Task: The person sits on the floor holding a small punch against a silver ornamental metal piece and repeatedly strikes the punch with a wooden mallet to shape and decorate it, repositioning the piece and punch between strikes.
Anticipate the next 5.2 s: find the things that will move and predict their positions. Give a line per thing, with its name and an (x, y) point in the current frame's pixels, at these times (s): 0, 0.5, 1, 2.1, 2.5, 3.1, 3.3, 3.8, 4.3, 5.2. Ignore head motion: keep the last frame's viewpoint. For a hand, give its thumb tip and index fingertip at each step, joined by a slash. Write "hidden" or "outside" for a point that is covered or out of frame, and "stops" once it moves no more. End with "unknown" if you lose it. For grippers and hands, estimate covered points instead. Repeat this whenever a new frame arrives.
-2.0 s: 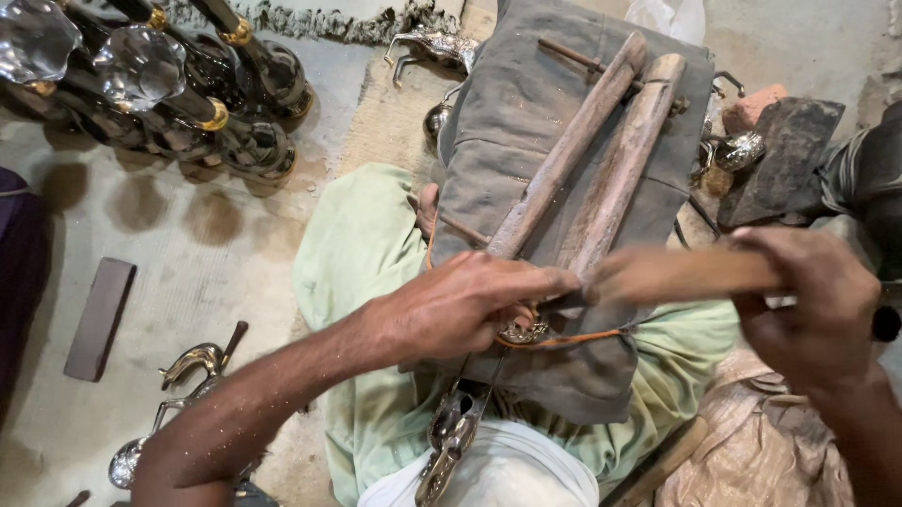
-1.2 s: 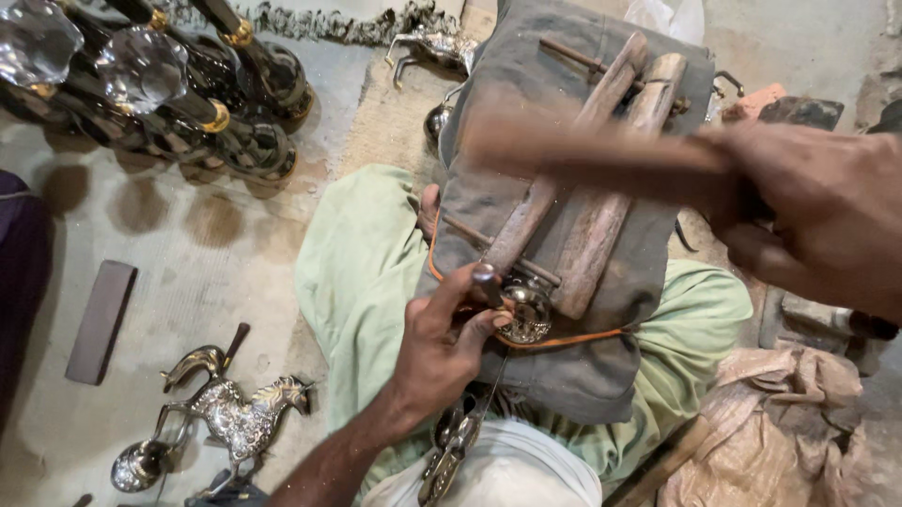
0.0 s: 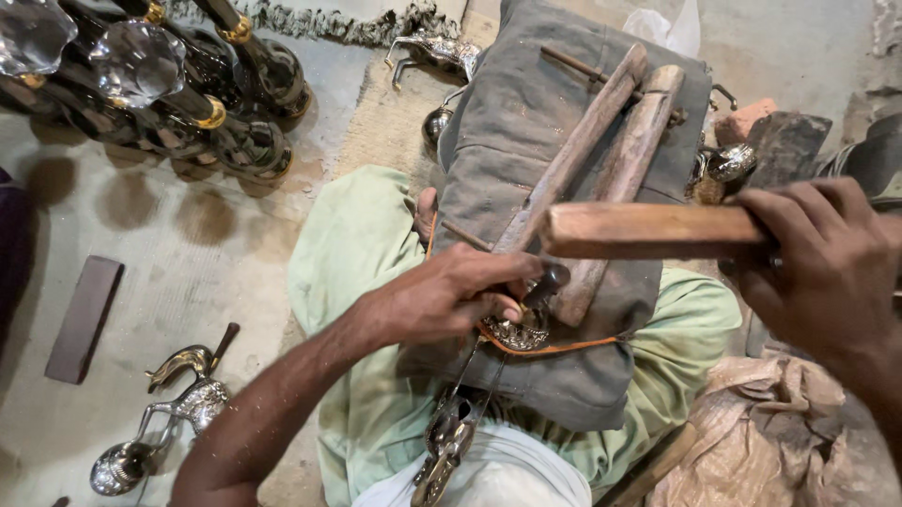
wooden mallet stick: (665, 231) (655, 233) (611, 181) (640, 157) (702, 146) (585, 166) (558, 173) (625, 188) (675, 270) (695, 301)
small dark metal punch: (544, 286) (526, 283) (489, 261) (509, 256) (502, 258) (463, 249) (458, 248) (520, 280) (600, 310) (587, 298)
left hand: (506, 305)/(543, 267) (499, 303)/(536, 260) (491, 298)/(491, 255) (493, 289)/(520, 232) (484, 282)/(516, 226) (475, 286)/(468, 228) (475, 285)/(467, 233) (531, 312)/(522, 281) (547, 325)/(618, 288) (554, 319)/(611, 281)
right hand: (732, 257)/(751, 196) (736, 256)/(752, 192) (712, 184)/(684, 132) (739, 208)/(726, 140) (715, 199)/(736, 145) (698, 178)/(652, 119) (707, 166)/(659, 139) (681, 258)/(701, 198) (675, 322)/(703, 281) (724, 335)/(753, 302)

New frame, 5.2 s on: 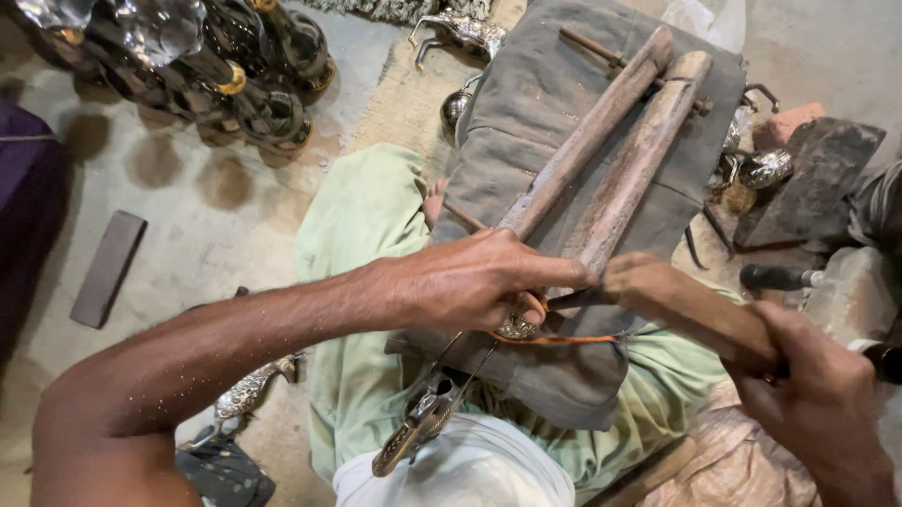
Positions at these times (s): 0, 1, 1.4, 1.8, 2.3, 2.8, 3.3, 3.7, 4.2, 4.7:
wooden mallet stick: (698, 313) (712, 303) (721, 290) (722, 274) (857, 207) (701, 235) (751, 187) (674, 219) (683, 213) (541, 202)
small dark metal punch: (575, 299) (559, 285) (548, 277) (537, 268) (523, 259) (516, 250) (507, 242) (493, 246) (425, 318) (467, 468)
silver horse figurine with ball: (434, 408) (434, 408) (434, 408) (434, 408) (434, 408) (434, 408) (434, 408) (434, 408) (425, 400) (451, 428)
left hand: (540, 317)/(600, 283) (524, 306)/(583, 271) (516, 300)/(570, 259) (507, 302)/(561, 253) (498, 291)/(544, 232) (490, 286)/(535, 223) (481, 283)/(528, 217) (479, 272)/(516, 211) (442, 367)/(447, 315) outside/(486, 462)
right hand: (724, 351)/(758, 319) (737, 348)/(767, 296) (749, 342)/(777, 281) (755, 342)/(781, 268) (774, 314)/(802, 270) (765, 296)/(760, 211) (769, 294)/(764, 206) (758, 290)/(748, 185) (672, 301)/(717, 241) (570, 279)/(589, 235)

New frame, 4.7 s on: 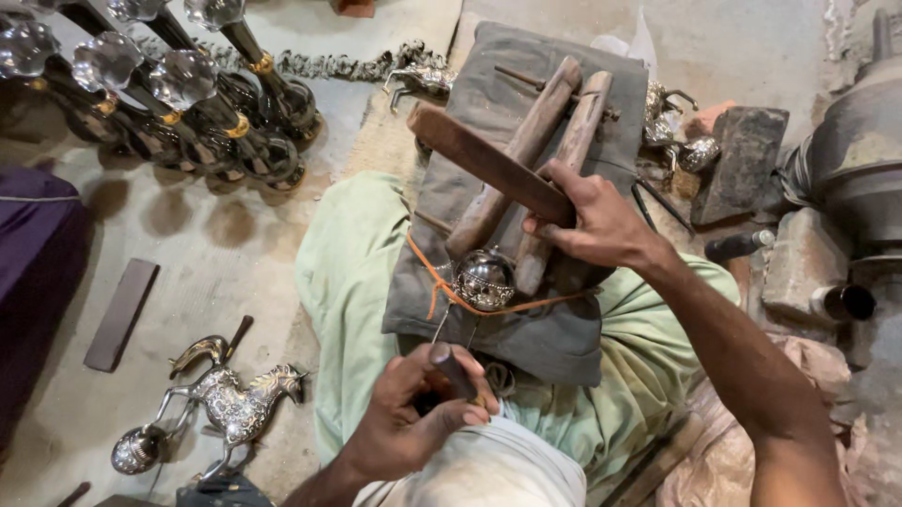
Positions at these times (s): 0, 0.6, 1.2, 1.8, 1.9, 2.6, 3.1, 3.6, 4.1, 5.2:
wooden mallet stick: (496, 166) (484, 178) (481, 181) (492, 194) (513, 196) (617, 216) (701, 192) (731, 206) (743, 215) (746, 188)
small dark metal punch: (457, 376) (438, 349) (480, 364) (467, 292) (449, 281) (526, 237) (535, 232) (533, 234) (536, 247) (520, 233)
silver horse figurine with ball: (448, 394) (450, 403) (429, 414) stops
left hand: (479, 410)/(473, 369) (470, 383)/(458, 338) (503, 419)/(490, 357) (497, 346)/(483, 287) (477, 335)/(463, 277) (492, 259)/(535, 209) (483, 260)/(558, 207) (490, 263)/(557, 211) (492, 274)/(541, 223) (492, 257)/(531, 209)
right hand: (530, 227)/(540, 190) (553, 231)/(543, 190) (540, 239)/(537, 201) (527, 253)/(535, 209) (545, 261)/(558, 212) (637, 266)/(653, 223) (662, 272)/(674, 259) (663, 255)/(676, 238) (672, 257)/(691, 242) (678, 254)/(691, 206)

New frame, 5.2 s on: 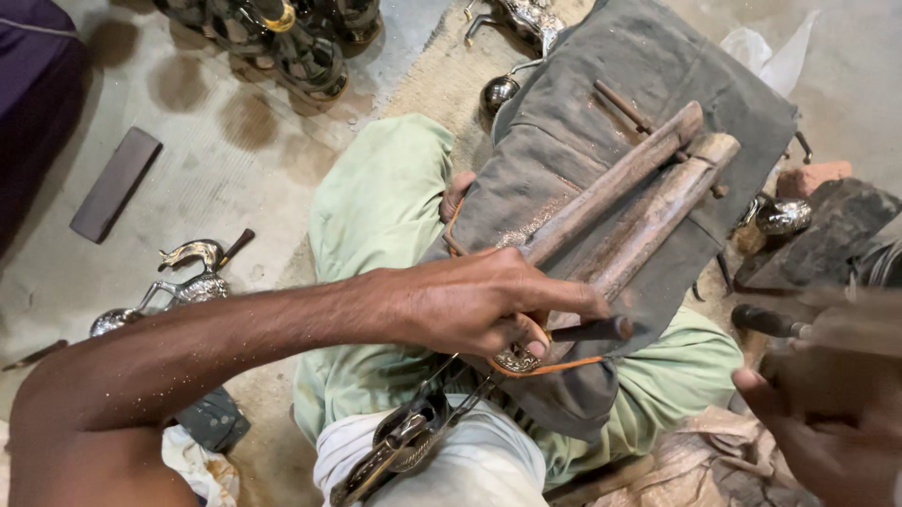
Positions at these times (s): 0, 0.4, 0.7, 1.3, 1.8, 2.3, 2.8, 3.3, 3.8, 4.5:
wooden mallet stick: (853, 352) (854, 349) (756, 335) (728, 354) (774, 386) (817, 309) (726, 286) (851, 271) (739, 243) (691, 239)
small dark metal punch: (586, 331) (583, 326) (582, 328) (577, 332) (577, 334) (560, 296) (560, 299) (556, 296) (530, 267) (529, 266)
left hand: (543, 341)/(610, 310) (545, 331)/(614, 304) (540, 334)/(611, 302) (544, 351)/(607, 320) (539, 352)/(601, 325) (528, 336)/(582, 270) (526, 331)/(581, 273) (520, 331)/(578, 271) (508, 311)/(550, 248) (509, 310)/(552, 247)
right hand: (736, 381)/(775, 335) (732, 372)/(763, 364) (741, 379)/(772, 332) (762, 389)/(783, 334) (743, 399)/(774, 346) (755, 335)/(788, 264) (782, 309)/(809, 268) (788, 317)/(824, 287) (777, 292)/(800, 245) (776, 270)/(777, 225)

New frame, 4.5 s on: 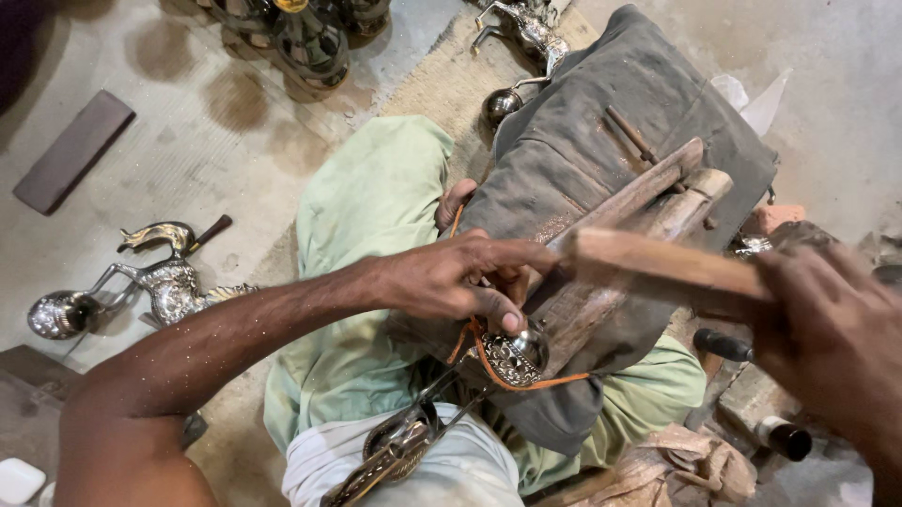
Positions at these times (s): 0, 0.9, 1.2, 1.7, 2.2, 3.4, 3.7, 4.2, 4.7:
wooden mallet stick: (684, 270) (638, 311) (629, 348) (656, 300) (648, 321) (639, 313) (665, 258) (620, 306) (603, 299)
small dark metal punch: (543, 286) (518, 344) (508, 357) (500, 348) (503, 345) (505, 346) (509, 345) (507, 333) (494, 340)
left hand: (521, 328)/(564, 268) (518, 378)/(539, 319) (507, 364)/(528, 329) (496, 360)/(515, 332) (501, 354)/(515, 318) (501, 360)/(520, 326) (502, 361)/(523, 325) (512, 362)/(516, 305) (499, 356)/(507, 325)
right hand: (758, 307)/(763, 266) (700, 388)/(722, 328) (722, 392)/(724, 325) (793, 362)/(808, 300) (794, 361)/(791, 297) (779, 351)/(780, 287) (764, 351)/(780, 289) (739, 357)/(753, 300) (742, 334)/(724, 287)

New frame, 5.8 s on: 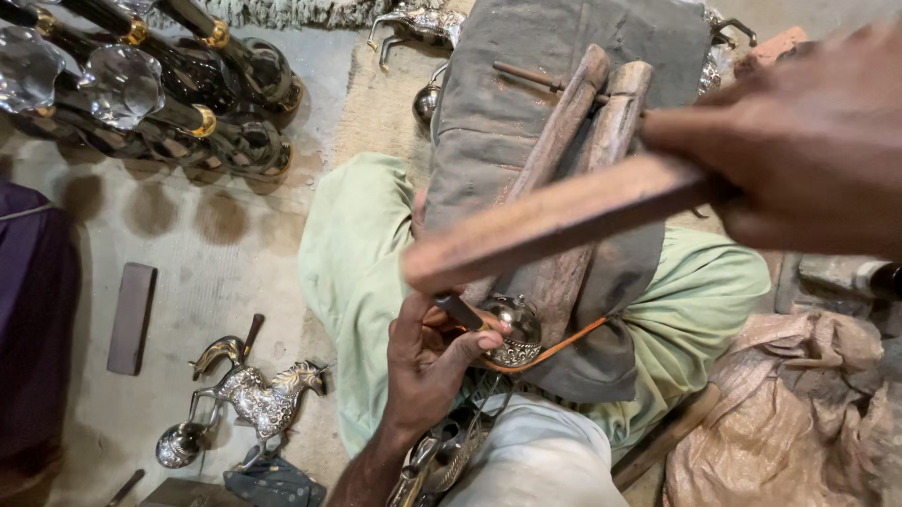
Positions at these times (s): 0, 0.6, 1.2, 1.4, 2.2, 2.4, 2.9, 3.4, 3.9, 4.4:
wooden mallet stick: (564, 218) (567, 231) (577, 230) (571, 226) (534, 193) (533, 199) (524, 209) (471, 125) (505, 159) (545, 199)
small dark metal punch: (464, 314) (465, 314) (464, 317) (463, 316) (445, 310) (439, 311) (444, 303) stops
left hand: (490, 334)/(459, 283) (487, 334)/(462, 277) (487, 335)/(467, 282) (488, 337)/(470, 289) (474, 334)/(444, 276) (474, 334)/(440, 280) (475, 327)/(440, 267) stops
right hand: (705, 193)/(688, 187) (714, 196)/(694, 185) (725, 198)/(704, 200) (731, 210)/(701, 196) (671, 197)/(636, 126) (666, 167)/(638, 124) (682, 169)/(636, 130) (660, 157)/(635, 121) (679, 159)/(644, 142) (706, 159)/(644, 134)

